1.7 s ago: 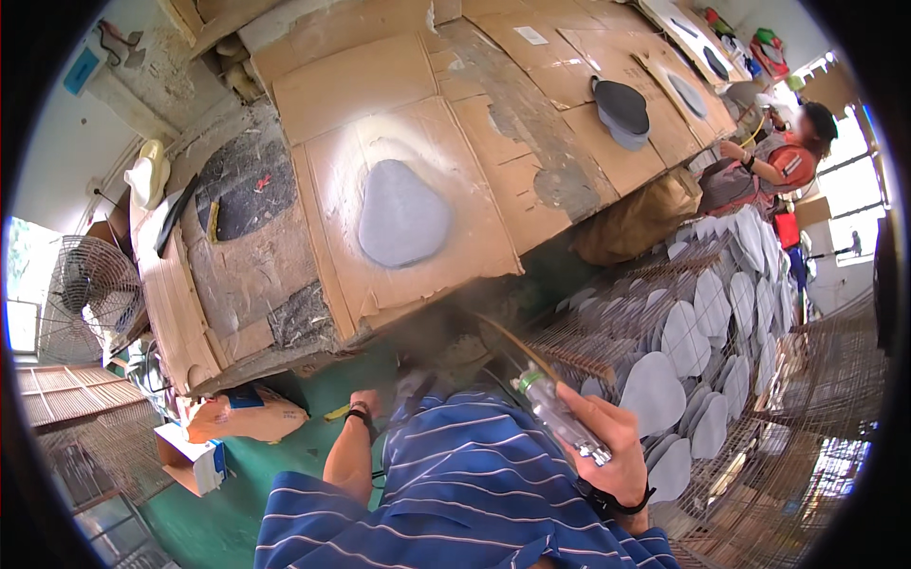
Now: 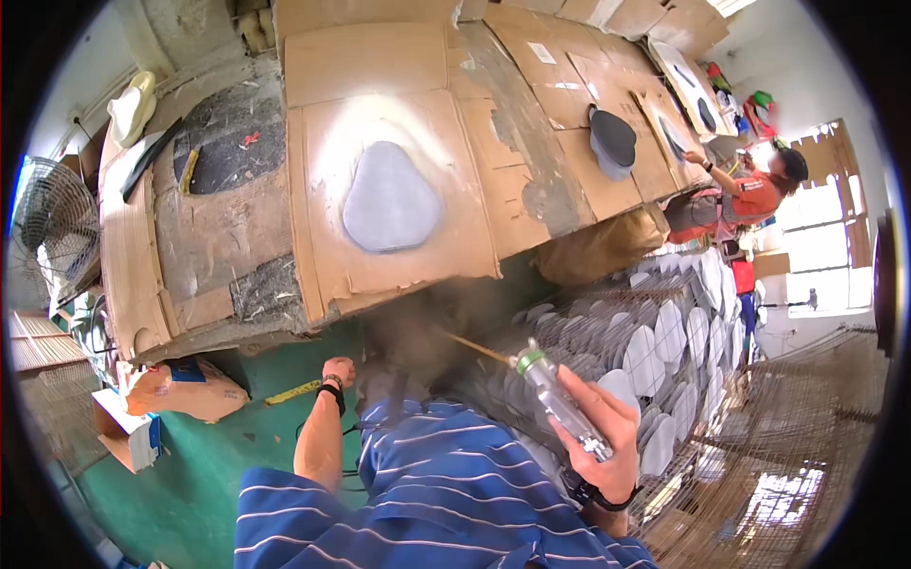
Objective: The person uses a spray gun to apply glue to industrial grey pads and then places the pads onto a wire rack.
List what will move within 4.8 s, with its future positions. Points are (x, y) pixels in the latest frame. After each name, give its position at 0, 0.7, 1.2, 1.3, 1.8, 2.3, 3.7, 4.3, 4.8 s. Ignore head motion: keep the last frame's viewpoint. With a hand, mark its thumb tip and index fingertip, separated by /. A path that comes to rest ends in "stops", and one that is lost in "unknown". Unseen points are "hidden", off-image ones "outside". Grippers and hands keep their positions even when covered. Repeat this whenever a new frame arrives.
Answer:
metal spray gun: (561, 403) (562, 429) (568, 432) (565, 433) (590, 452) (590, 462) (560, 406) (548, 424) (567, 375)
grey pear-shaped pad: (390, 199) (390, 199) (407, 203) (375, 193) (532, 153) (674, 343) (647, 361) stops
left hand: (350, 360)/(353, 358) (348, 286)/(346, 283) (348, 212)/(356, 208) (341, 184)/(349, 178) (509, 116)/(513, 104) (682, 293)/(680, 301) (340, 362)/(341, 364) (346, 362)/(346, 361) (346, 358)/(345, 357)
right hand: (556, 420)/(564, 371) (565, 446)/(570, 395) (562, 457)/(589, 403) (556, 458)/(586, 406) (573, 478)/(605, 437) (567, 486)/(609, 449) (562, 427)/(568, 376) (562, 455)/(553, 389) (562, 391)/(575, 344)

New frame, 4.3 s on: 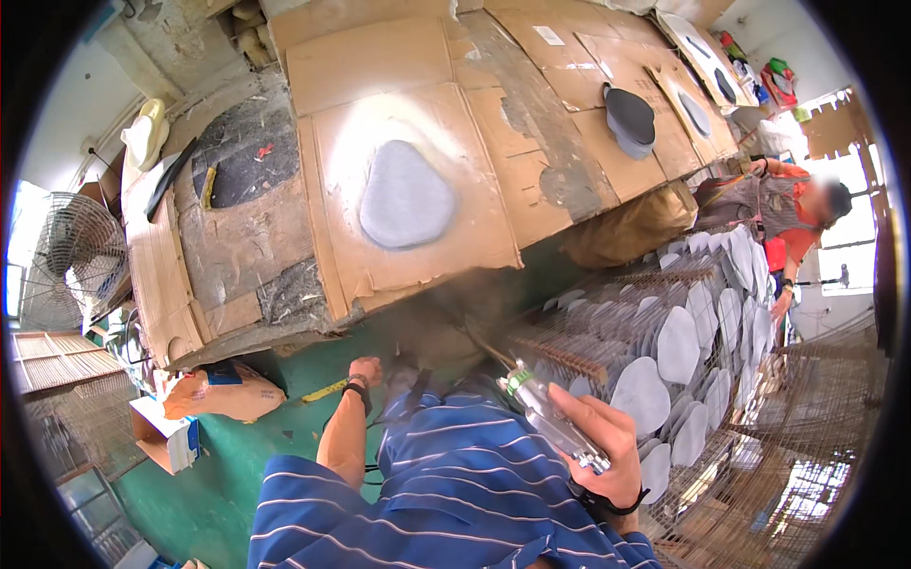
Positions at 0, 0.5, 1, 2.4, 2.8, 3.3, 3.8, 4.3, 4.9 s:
metal spray gun: (552, 420) (572, 370) (570, 396) (586, 430) (608, 442) (621, 462) (635, 480) (639, 464) (617, 446)
grey pear-shaped pad: (406, 196) (406, 196) (406, 196) (425, 191) (506, 127) (676, 236) (747, 396) (737, 320) (737, 320)
left hand: (376, 358)/(377, 357) (376, 354)/(376, 353) (381, 351)/(382, 351) (372, 212)/(369, 200) (472, 107)/(460, 85) (686, 186)/(687, 177) (770, 361)/(767, 368) (732, 358)/(722, 354) (491, 288)/(489, 287)
right hand: (567, 452)/(557, 384) (568, 386)/(578, 338) (583, 427)/(575, 359) (574, 448)/(598, 402) (596, 468)/(630, 419) (600, 480)/(643, 447) (616, 495)/(653, 471) (620, 480)/(657, 454) (613, 471)/(628, 422)

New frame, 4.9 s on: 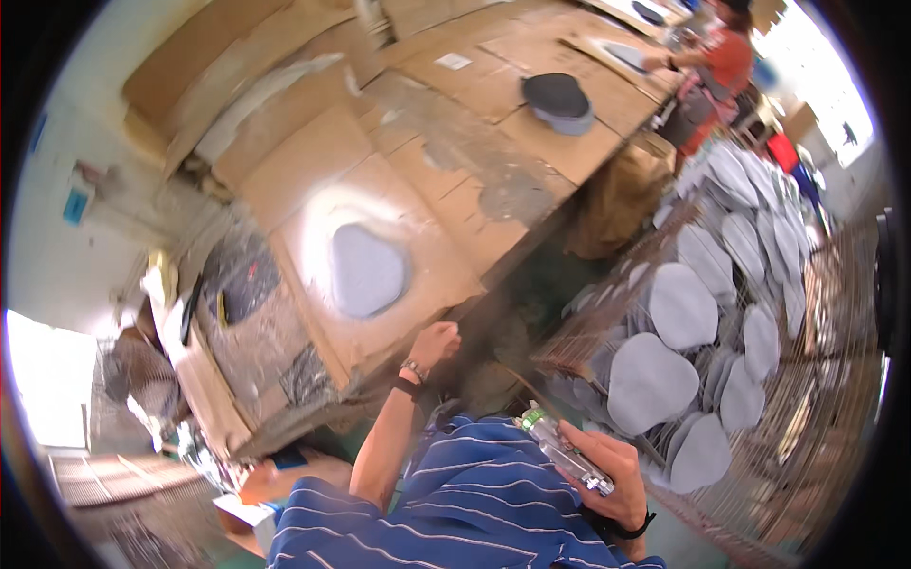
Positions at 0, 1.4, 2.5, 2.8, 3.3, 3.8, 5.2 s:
metal spray gun: (565, 451) (442, 413) (475, 401) (475, 409) (477, 430) (517, 441) (553, 429)
left hand: (454, 325)/(457, 324) (405, 409)/(408, 409) (403, 398)/(405, 398) (372, 353)/(370, 352) (356, 312)/(348, 306) (351, 286)/(348, 282) (332, 296)/(329, 295)
right hand: (577, 478)/(563, 424) (463, 445)/(429, 379) (485, 428)/(460, 377) (488, 429)/(472, 380) (488, 451)/(469, 398) (528, 479)/(517, 409) (553, 453)/(557, 407)

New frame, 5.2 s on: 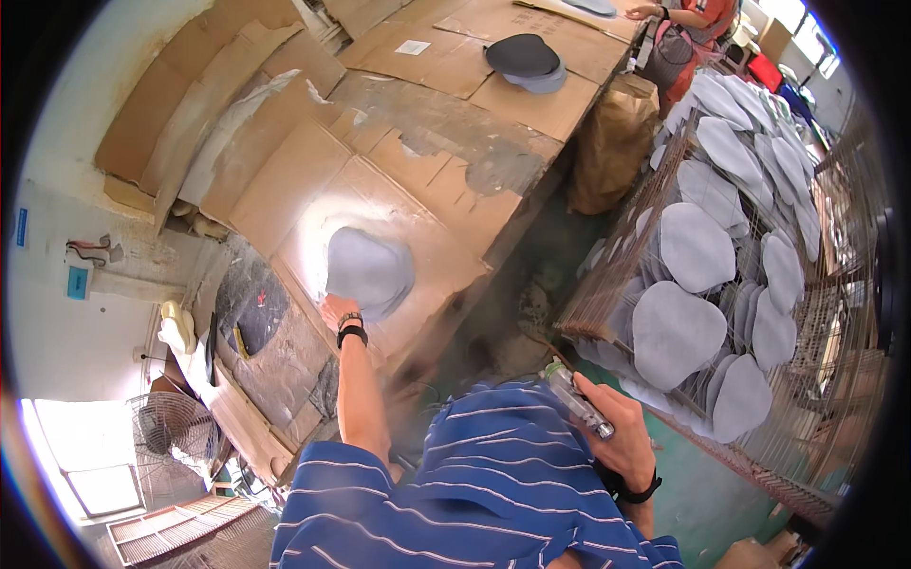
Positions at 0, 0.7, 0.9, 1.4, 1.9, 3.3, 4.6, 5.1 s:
metal spray gun: (578, 400) (550, 400) (568, 403) (627, 410) (660, 407) (624, 397) (481, 369) (406, 353)
grey pear-shaped pad: (366, 267) (323, 231) (401, 178) (731, 142) (714, 202) (701, 179) stops
left hand: (341, 302)/(339, 302) (285, 237)/(275, 222) (347, 177)/(343, 145) (727, 98)/(736, 93) (704, 171)/(698, 161) (562, 187)/(561, 174) (430, 287)/(395, 279) (384, 275)/(365, 277)
right hand: (582, 424)/(578, 376) (567, 425)/(555, 374) (576, 423)/(574, 379) (624, 435)/(638, 391) (652, 430)/(674, 385) (624, 425)/(632, 380) (486, 386)/(471, 354) (410, 373)/(395, 343)

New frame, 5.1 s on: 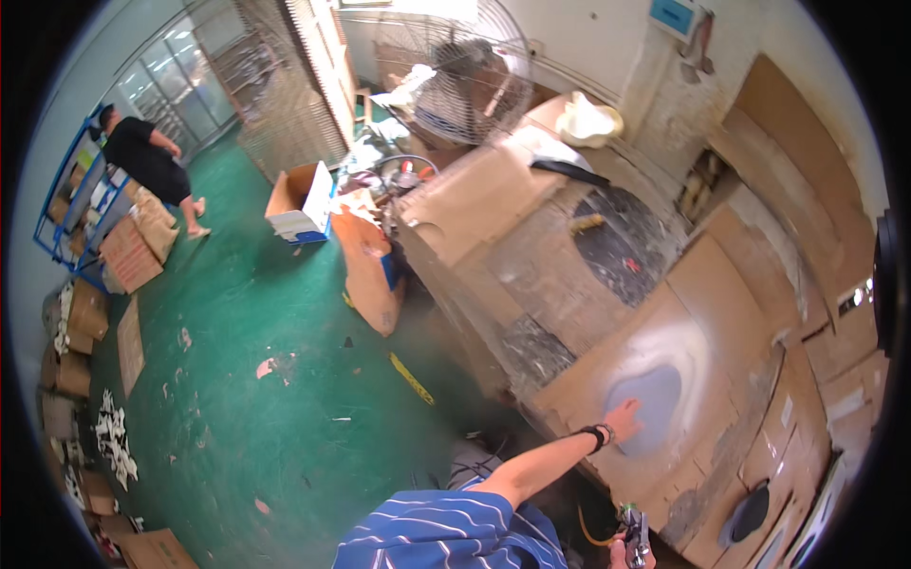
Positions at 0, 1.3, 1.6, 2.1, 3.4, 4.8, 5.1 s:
metal spray gun: (633, 538) outside outside outside outside outside outside
left hand: (639, 427)/(639, 401) (556, 441)/(535, 447) (503, 434)/(486, 436) (501, 432)/(489, 430) (507, 438)/(496, 437) (657, 373)/(659, 362) (654, 371)/(659, 366)
right hand: (618, 543)/(637, 521) outside outside outside outside outside outside

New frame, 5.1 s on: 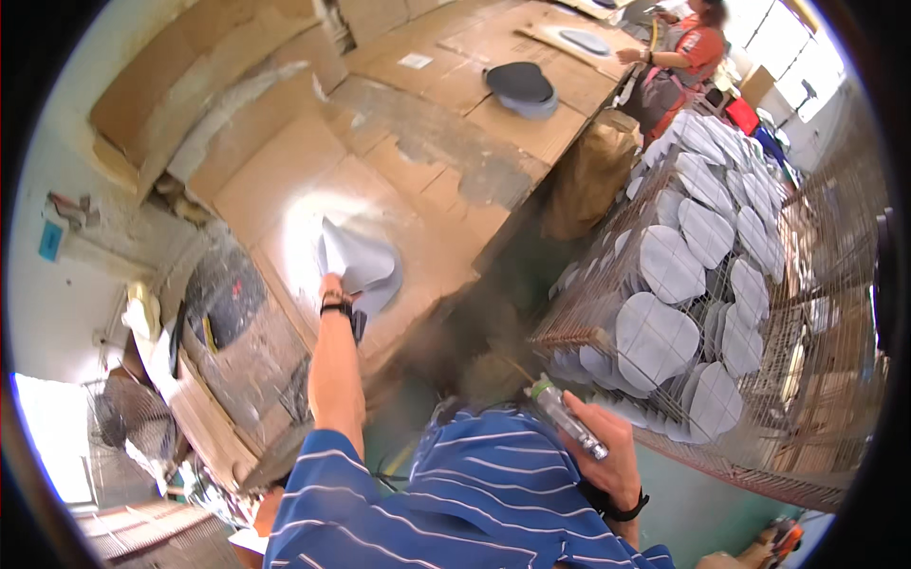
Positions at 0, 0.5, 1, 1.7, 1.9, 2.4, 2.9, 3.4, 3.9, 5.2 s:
metal spray gun: (567, 418) (587, 422) (594, 427) (628, 435) (630, 428) (541, 408) (497, 377) (536, 392) (508, 358) (532, 376)
grey pear-shaped pad: (354, 256) (363, 196) (707, 311) (719, 390) stops
left hand: (328, 263)/(327, 255) (339, 197)/(325, 189) (648, 242)/(661, 213) (714, 351)/(709, 336) (647, 303)/(648, 304) (427, 372)/(429, 375) (413, 420)/(415, 420) (422, 414)/(424, 414) (420, 413)/(424, 413) (378, 347)/(373, 345)
right hand: (566, 436)/(572, 393) (585, 440)/(594, 397) (592, 456)/(607, 410) (622, 456)/(641, 418) (623, 449)/(638, 405) (567, 430)/(530, 380) (528, 400)/(480, 347) (548, 411)/(519, 367) (512, 376)/(494, 330) (528, 399)/(521, 354)

